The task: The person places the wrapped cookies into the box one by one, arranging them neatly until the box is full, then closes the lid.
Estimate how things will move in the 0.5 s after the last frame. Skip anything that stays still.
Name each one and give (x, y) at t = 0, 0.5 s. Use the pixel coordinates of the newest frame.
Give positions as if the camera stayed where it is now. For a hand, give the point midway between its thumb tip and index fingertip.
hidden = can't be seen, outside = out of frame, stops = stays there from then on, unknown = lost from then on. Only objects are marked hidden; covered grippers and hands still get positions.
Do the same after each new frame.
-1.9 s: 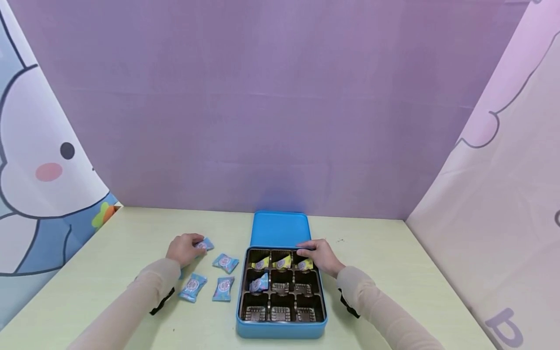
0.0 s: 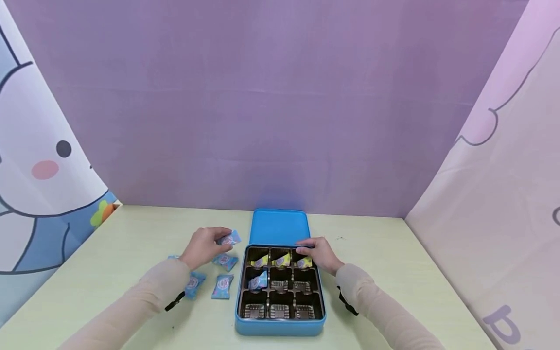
blue wrapped cookie: (228, 239) (239, 242)

